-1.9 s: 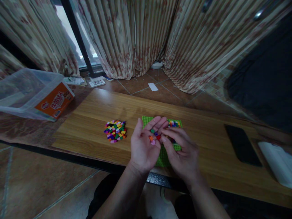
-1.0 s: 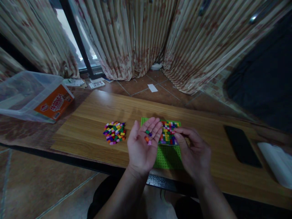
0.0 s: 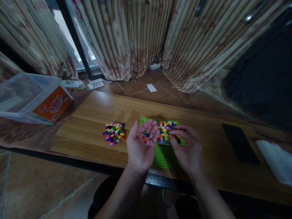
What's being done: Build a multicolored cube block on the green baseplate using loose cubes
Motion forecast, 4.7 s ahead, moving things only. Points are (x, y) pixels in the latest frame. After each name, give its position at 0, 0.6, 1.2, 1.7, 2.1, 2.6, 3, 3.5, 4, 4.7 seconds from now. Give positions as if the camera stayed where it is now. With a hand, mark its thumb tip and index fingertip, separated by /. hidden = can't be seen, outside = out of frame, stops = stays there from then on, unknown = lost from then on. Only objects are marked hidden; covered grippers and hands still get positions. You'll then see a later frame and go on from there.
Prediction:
purple cube: (148, 135) (147, 135) (148, 135) (154, 135) (159, 136) (177, 130) (167, 133) (165, 132) (163, 131) hidden
green cube: (145, 133) (144, 132) (146, 133) (151, 132) (154, 133) (145, 134) stops
pink cube: (148, 143) (147, 143) (148, 143) (152, 144) (155, 146) (148, 144) stops
orange cube: (145, 139) (144, 139) (145, 139) (150, 140) (152, 141) (145, 140) stops
left hand: (137, 121)/(150, 121) (137, 120)/(150, 121) (137, 120)/(151, 120) (139, 120)/(157, 120) (142, 119)/(161, 120) (138, 122)/(149, 123) stops
right hand: (172, 135)/(169, 134) (170, 134)/(175, 128) (170, 134)/(174, 126) (165, 139)/(161, 132) (162, 138)/(158, 136) (179, 132)/(177, 129) (168, 135)/(165, 133) (167, 133)/(165, 132) (164, 133)/(162, 131) (169, 134)/(166, 132)

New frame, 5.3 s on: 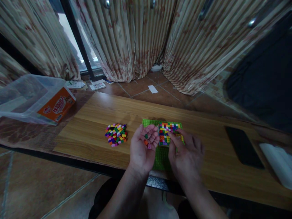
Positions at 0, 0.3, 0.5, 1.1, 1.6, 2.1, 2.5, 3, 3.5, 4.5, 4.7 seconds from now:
green cube: (146, 136) (147, 137) (148, 136) (160, 139) (177, 135) (169, 135) (170, 135) (170, 136) hidden hidden hidden
pink cube: (150, 146) (149, 147) (151, 146) (161, 151) (157, 148) (150, 147) (149, 147) (149, 147) (151, 146) (175, 139) (184, 135)
orange cube: (146, 142) (146, 143) (148, 143) (159, 146) (154, 145) (147, 143) (146, 143) (146, 143) (148, 142) stops
left hand: (143, 125)/(152, 127) (143, 125)/(152, 127) (142, 123)/(154, 125) (151, 123)/(169, 125) (147, 124)/(163, 125) (145, 127)/(154, 127) (144, 127)/(153, 127) (144, 126)/(153, 127) (143, 123)/(155, 125) (142, 124)/(153, 126) (147, 127)/(155, 129)
right hand: (173, 141)/(168, 134) (172, 144)/(168, 134) (173, 143)/(169, 134) (165, 142)/(159, 134) (180, 138)/(177, 136) (174, 138)/(169, 137) (172, 137)/(170, 135) (173, 137)/(170, 137) (173, 137)/(171, 137) (173, 142)/(173, 139) (181, 138)/(181, 134)

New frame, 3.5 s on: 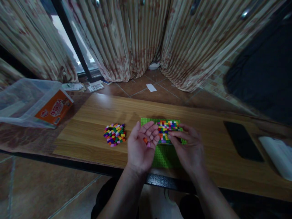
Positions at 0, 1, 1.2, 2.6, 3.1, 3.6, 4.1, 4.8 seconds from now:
pink cube: (149, 144) (172, 136) (181, 131) hidden hidden hidden hidden hidden
orange cube: (146, 141) (145, 140) (147, 141) (146, 141) (148, 139) (155, 140) (174, 134) (168, 135)
left hand: (140, 122)/(152, 123) (140, 122)/(150, 124) (145, 125)/(153, 126) (148, 128)/(153, 127) (139, 122)/(153, 123) (146, 119)/(164, 122) (144, 126)/(149, 127) (151, 129)/(155, 128)
right hand: (171, 134)/(169, 134) (171, 138)/(171, 136) (179, 135)/(179, 130) unknown

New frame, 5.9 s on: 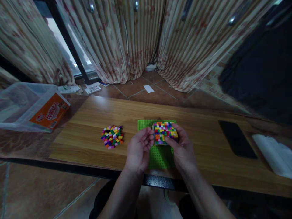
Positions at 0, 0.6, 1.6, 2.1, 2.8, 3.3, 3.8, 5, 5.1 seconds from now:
handful of multicolored cubes: (112, 137) (112, 137) (112, 137) (106, 139) hidden hidden hidden hidden hidden
left hand: (147, 131)/(150, 130) (152, 124)/(158, 124) (88, 122)/(96, 122) (89, 123)/(99, 126) (108, 123)/(114, 128) (109, 125)/(118, 125) (110, 125)/(118, 125) (107, 123)/(119, 124) (107, 123)/(119, 124)
right hand: (165, 136)/(172, 124) (181, 127)/(174, 124) (123, 148)/(128, 128) (102, 145)/(99, 133) (111, 138)/(108, 129) (112, 137)/(109, 131) (113, 135)/(111, 131) (117, 131)/(115, 131) (117, 131)/(116, 131)

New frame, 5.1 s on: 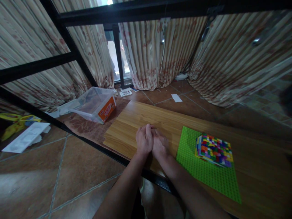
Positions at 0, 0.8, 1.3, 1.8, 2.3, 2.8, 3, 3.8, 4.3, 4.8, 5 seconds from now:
handful of multicolored cubes: hidden (157, 129) (168, 131) (171, 132) (184, 147) (192, 152) (187, 150) (193, 153) (194, 154) stops
yellow cube: hidden hidden hidden hidden hidden (224, 136) (250, 137) (241, 145) (241, 145) (242, 145) (248, 145)
left hand: (148, 125)/(155, 128) (147, 124)/(155, 128) (154, 128)/(157, 126) (149, 125)/(157, 120) (171, 133)/(179, 131) (186, 137)/(194, 136) (183, 138)/(189, 134) (193, 140)/(199, 141) (197, 141)/(199, 140) (199, 143)/(203, 143) (198, 143)/(202, 142)
right hand: (152, 134)/(150, 134) (154, 125)/(153, 128) (171, 120)/(168, 125) (176, 116)/(171, 122) (186, 132)/(185, 132) (230, 135)/(225, 132) (255, 135)/(251, 134) (240, 146)/(236, 142) (236, 147)/(228, 149) (248, 144)/(240, 145) (251, 146)/(245, 146)

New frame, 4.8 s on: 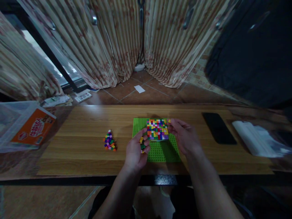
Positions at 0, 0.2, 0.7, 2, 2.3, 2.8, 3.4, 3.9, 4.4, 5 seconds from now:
yellow cube: (169, 121) (171, 120) (169, 121) (153, 129) hidden hidden hidden hidden hidden hidden
yellow cube: hidden hidden hidden (138, 140) (139, 140) (144, 140) (163, 122) (161, 123) hidden hidden
right hand: (170, 119)/(169, 121) (172, 120)/(170, 121) (170, 120)/(168, 121) (154, 128)/(153, 129) (153, 130)/(151, 128) (142, 141)/(141, 139) (165, 123)/(166, 119) (161, 124)/(162, 120) (150, 129)/(148, 129) (154, 125)/(153, 123)

